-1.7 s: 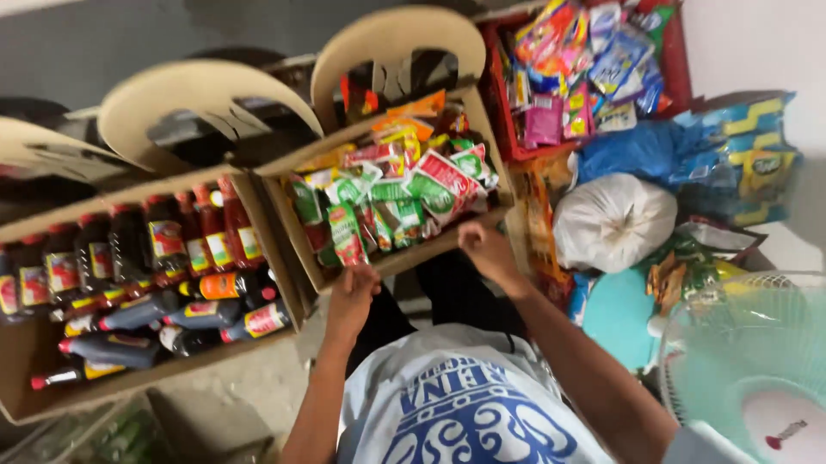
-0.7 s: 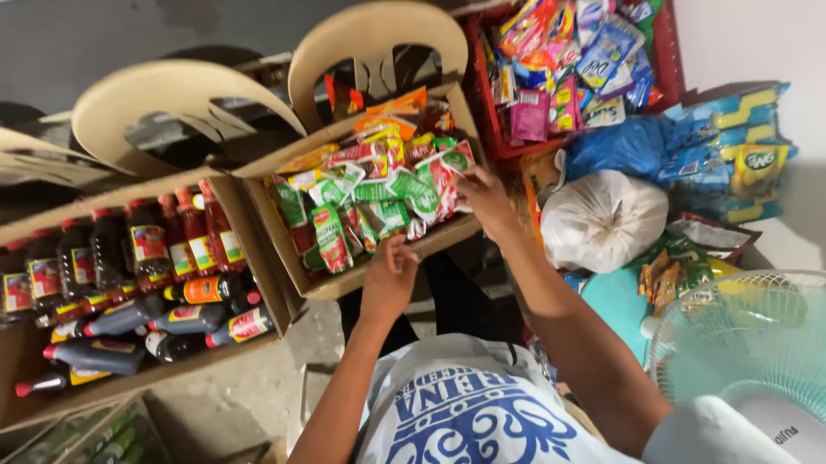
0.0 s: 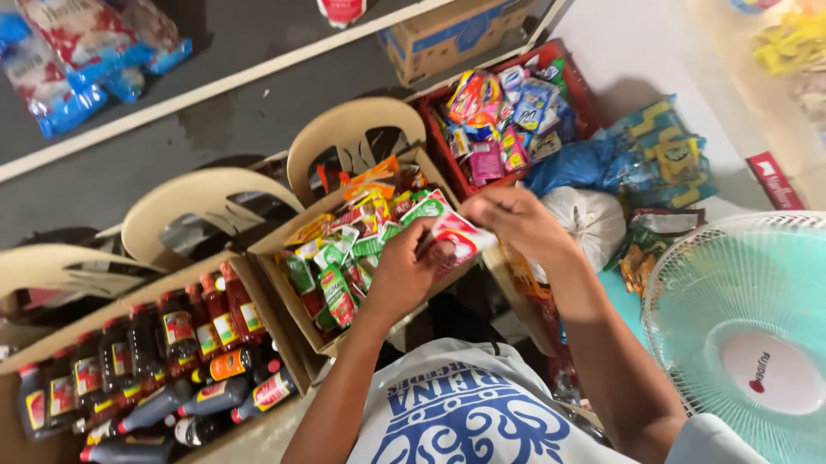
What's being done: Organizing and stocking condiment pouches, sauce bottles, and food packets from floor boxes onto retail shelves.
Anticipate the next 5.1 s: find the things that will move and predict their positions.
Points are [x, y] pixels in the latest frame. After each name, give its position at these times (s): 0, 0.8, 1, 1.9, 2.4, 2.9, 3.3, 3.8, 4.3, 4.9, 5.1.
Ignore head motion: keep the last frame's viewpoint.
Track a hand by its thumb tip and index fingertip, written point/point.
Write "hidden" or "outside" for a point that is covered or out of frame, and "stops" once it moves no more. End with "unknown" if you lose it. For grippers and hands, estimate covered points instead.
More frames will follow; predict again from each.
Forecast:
red and white soy sauce pouch: [457, 241] [548, 101] [589, 2] outside outside outside outside outside stops
left hand: [455, 247]/[443, 229] [523, 86]/[511, 84] outside outside outside outside outside outside [404, 238]/[393, 228] [398, 286]/[391, 280] [407, 280]/[400, 272]
right hand: [476, 209]/[467, 218] [569, 64]/[562, 62] outside outside outside outside outside outside [435, 206]/[433, 201] [429, 262]/[432, 256] [437, 244]/[437, 238]

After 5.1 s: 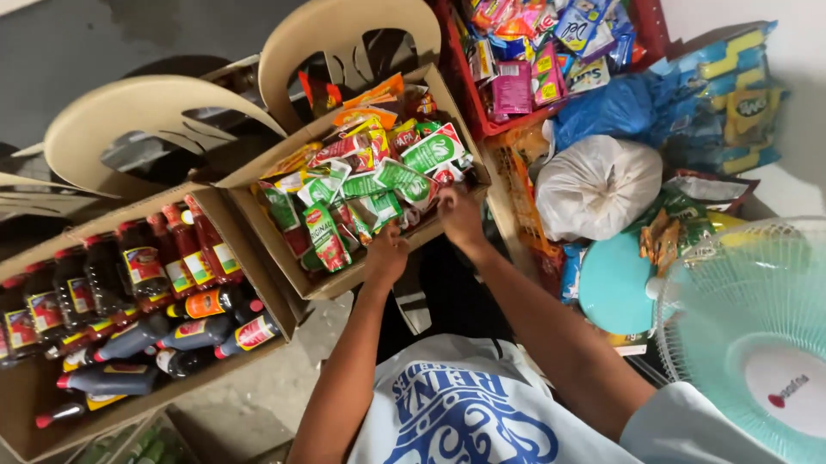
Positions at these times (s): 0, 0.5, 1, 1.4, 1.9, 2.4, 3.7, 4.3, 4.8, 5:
red and white soy sauce pouch: [447, 177] [437, 182] [444, 191] [434, 233] [427, 240] [449, 243] outside outside outside outside
left hand: [403, 240]/[396, 230] [411, 240]/[405, 233] [406, 224]/[389, 192] [433, 244]/[433, 216] [428, 239]/[425, 223] [449, 238]/[442, 223] unknown
right hand: [440, 200]/[440, 193] [436, 178]/[439, 167] [449, 209]/[450, 204] [462, 245]/[455, 222] [439, 229]/[439, 221] [473, 227]/[473, 212] outside outside outside outside

